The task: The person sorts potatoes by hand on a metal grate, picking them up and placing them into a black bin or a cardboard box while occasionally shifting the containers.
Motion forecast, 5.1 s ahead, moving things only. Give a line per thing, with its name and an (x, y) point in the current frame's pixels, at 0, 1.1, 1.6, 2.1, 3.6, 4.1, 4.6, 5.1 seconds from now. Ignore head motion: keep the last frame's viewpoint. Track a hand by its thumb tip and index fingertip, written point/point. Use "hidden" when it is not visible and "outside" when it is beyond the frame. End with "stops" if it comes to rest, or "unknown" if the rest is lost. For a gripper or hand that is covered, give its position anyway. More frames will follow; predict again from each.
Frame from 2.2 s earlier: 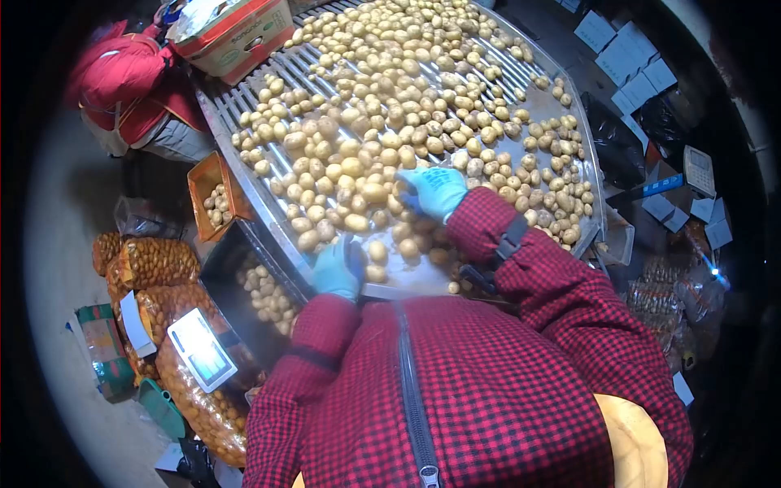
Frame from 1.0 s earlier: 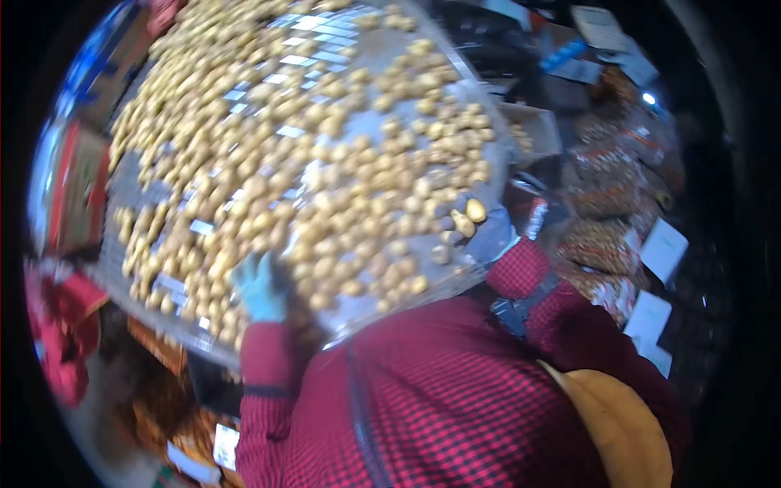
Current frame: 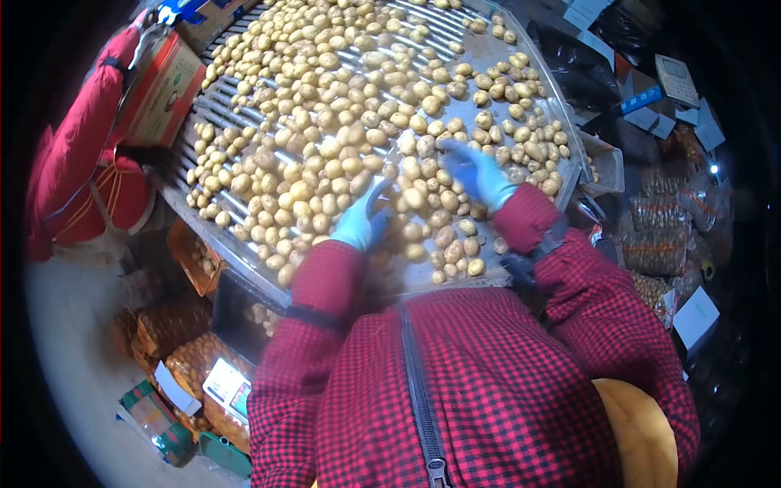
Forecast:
left hand: (386, 212)/(383, 182) (252, 309)/(269, 287) (251, 349)/(263, 334) (294, 269)/(272, 251) (256, 264)/(278, 243) (259, 266)/(284, 248) (240, 266)/(258, 247) (221, 317)/(228, 313)
right hand: (454, 164)/(444, 151) (287, 242)/(278, 225) (379, 235)/(358, 217) (300, 197)/(279, 185) (290, 188)/(285, 177) (244, 195)/(227, 188) (280, 233)/(266, 218) (284, 150)/(275, 137)

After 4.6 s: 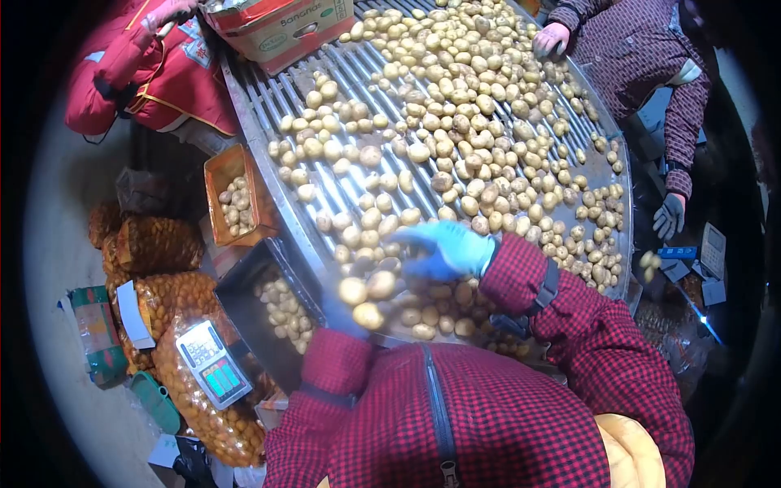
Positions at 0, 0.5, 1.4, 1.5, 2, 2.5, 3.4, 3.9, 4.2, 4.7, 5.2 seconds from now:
handful of round potatoes: hidden hidden (406, 175) (404, 197) (299, 279) hidden hidden hidden hidden hidden hidden
oblong yellow potato: hidden hidden hidden hidden hidden hidden hidden (329, 88) (252, 128) hidden hidden
left hand: (329, 266)/(357, 255) (249, 292)/(254, 289) (404, 177)/(408, 161) (373, 181)/(398, 176) (263, 256)/(293, 235) (279, 183)/(277, 173) (310, 105)/(304, 93) (331, 96)/(333, 81) (264, 138)/(259, 115) (252, 242)/(252, 234) (340, 145)/(332, 137)
right hand: (408, 262)/(393, 235) (415, 166)/(412, 147) (458, 186)/(446, 171) (423, 210)/(417, 183) (465, 178)/(468, 156) (490, 188)/(495, 169) stops

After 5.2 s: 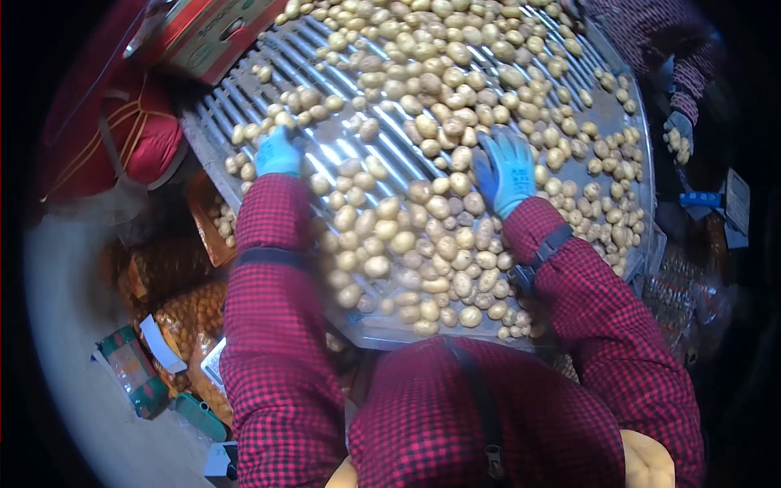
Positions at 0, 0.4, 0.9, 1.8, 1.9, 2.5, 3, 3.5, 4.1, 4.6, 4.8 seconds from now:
small yellow potato: hidden hidden hidden hidden hidden hidden hidden (503, 330) (624, 321) hidden hidden
left hand: (298, 141)/(288, 134) (326, 237)/(321, 223) (419, 340)/(421, 321) (427, 323)/(424, 304) (423, 325)/(422, 307) (383, 331)/(390, 312) (384, 330)/(391, 309) (454, 348)/(462, 323) (493, 291)/(505, 255) (508, 304)/(543, 283) (496, 307)/(526, 280)
right hand: (478, 156)/(482, 135) (477, 158)/(482, 136) (402, 205)/(396, 189) (488, 277)/(463, 272) (491, 269)/(464, 269) (411, 226)/(403, 208) (411, 263)/(414, 246) (497, 336)/(486, 317) (629, 314)/(625, 304) (663, 245)/(658, 235) (575, 254)/(576, 235)

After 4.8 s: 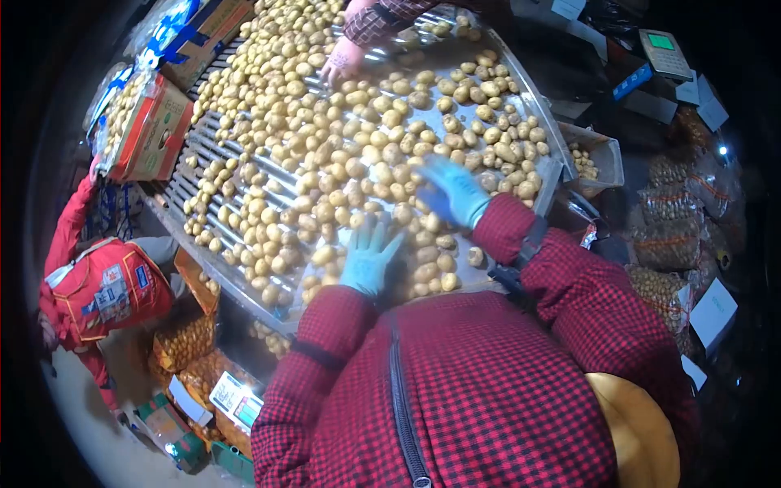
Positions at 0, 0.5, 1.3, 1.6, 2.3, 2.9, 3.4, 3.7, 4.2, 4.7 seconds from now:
round yellow potato: hidden hidden hidden hidden hidden hidden hidden hidden (287, 105) (320, 186)
left hand: (385, 268)/(396, 232) (326, 307)/(316, 285) (325, 250)/(308, 219) (344, 239)/(344, 218) (276, 199)/(257, 186) (335, 218)/(313, 190) (331, 216)/(315, 190) (331, 217)/(315, 191) (293, 207)/(288, 188) (264, 226)/(289, 205)
right hand: (432, 187)/(424, 169) (377, 231)/(364, 215) (367, 201)/(354, 172) (326, 162)/(318, 146) (274, 125)/(273, 105) (304, 129)/(306, 115) (269, 121)/(262, 95) (277, 120)/(259, 108) (284, 121)/(281, 107) (306, 180)/(302, 177)

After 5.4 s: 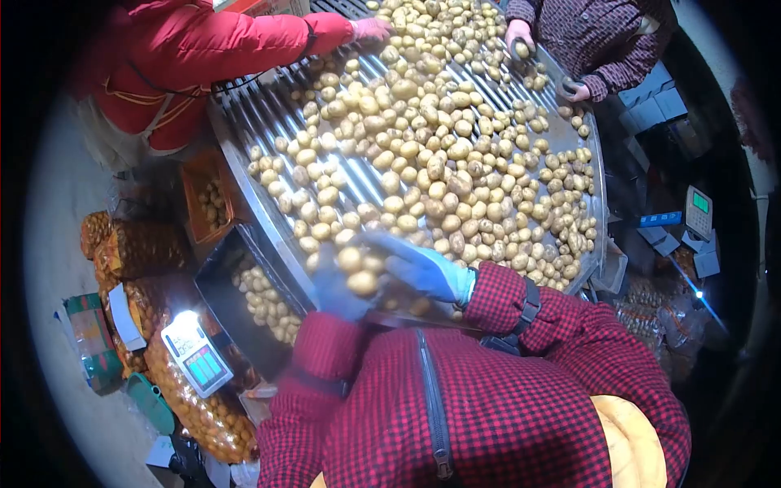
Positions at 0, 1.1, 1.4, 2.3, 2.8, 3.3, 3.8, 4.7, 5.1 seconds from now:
small blemished potato: hidden hidden hidden (493, 289) (564, 316) (631, 310) hidden hidden hidden
pair of brownish potatoes: hidden hidden hidden hidden hidden hidden (545, 278) (576, 273) (630, 271)
left hand: (341, 252)/(361, 237) (308, 180)/(296, 166) (296, 190)/(286, 180) (401, 272)/(393, 245) (433, 226)/(430, 204) (446, 197)/(461, 169) (450, 207)/(458, 189) (555, 290)/(570, 277) (476, 274)/(482, 255)
right hand: (383, 262)/(367, 230) (435, 224)/(438, 193) (435, 224)/(438, 193) (492, 278)/(479, 273) (567, 300)/(555, 296) (636, 299)/(631, 294) (550, 271)/(537, 266) (590, 261)/(577, 253) (641, 267)/(633, 259)

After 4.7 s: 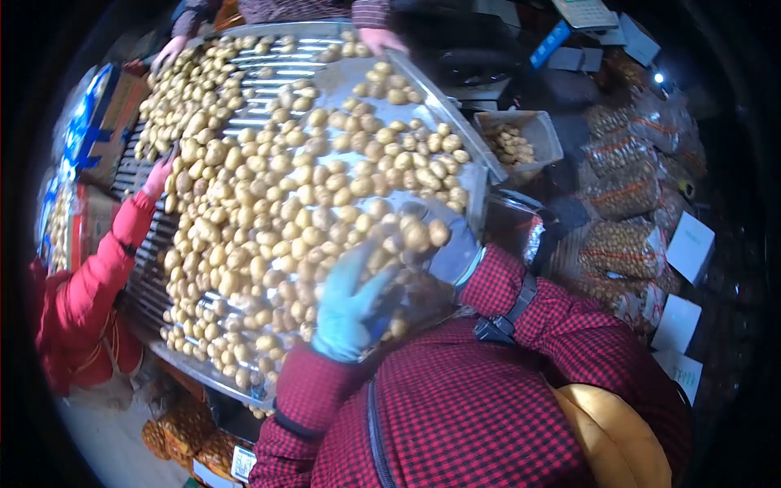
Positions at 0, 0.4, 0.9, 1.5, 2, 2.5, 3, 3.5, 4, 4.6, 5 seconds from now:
pair of brownish potatoes: (426, 233) (541, 137) hidden hidden hidden hidden hidden hidden hidden hidden hidden
small pale potato: hidden hidden hidden hidden (391, 193) (541, 148) hidden hidden hidden hidden hidden
large oval potato: hidden hidden hidden hidden hidden hidden (395, 225) (420, 214) hidden hidden hidden
long yellow potato: hidden hidden hidden hidden hidden hidden hidden (444, 240) (400, 272) (353, 304) hidden
left hand: (389, 293)/(390, 269) (331, 313)/(322, 292) (339, 325)/(325, 298) (335, 327)/(330, 316) (322, 354)/(314, 343) (318, 345)/(313, 334) (317, 342)/(313, 332) (314, 322)/(321, 310) (305, 295)/(327, 271) (314, 299)/(332, 277) (268, 315)/(296, 289)
right hand: (436, 202)/(408, 209) (550, 122)/(535, 119) (422, 203)/(407, 182) (377, 236)/(372, 235) (395, 206)/(390, 189) (533, 130)/(526, 128) (417, 221)/(414, 212) (433, 219)/(412, 218) (398, 259)/(379, 242) (478, 235)/(455, 221) (477, 232)/(458, 226)

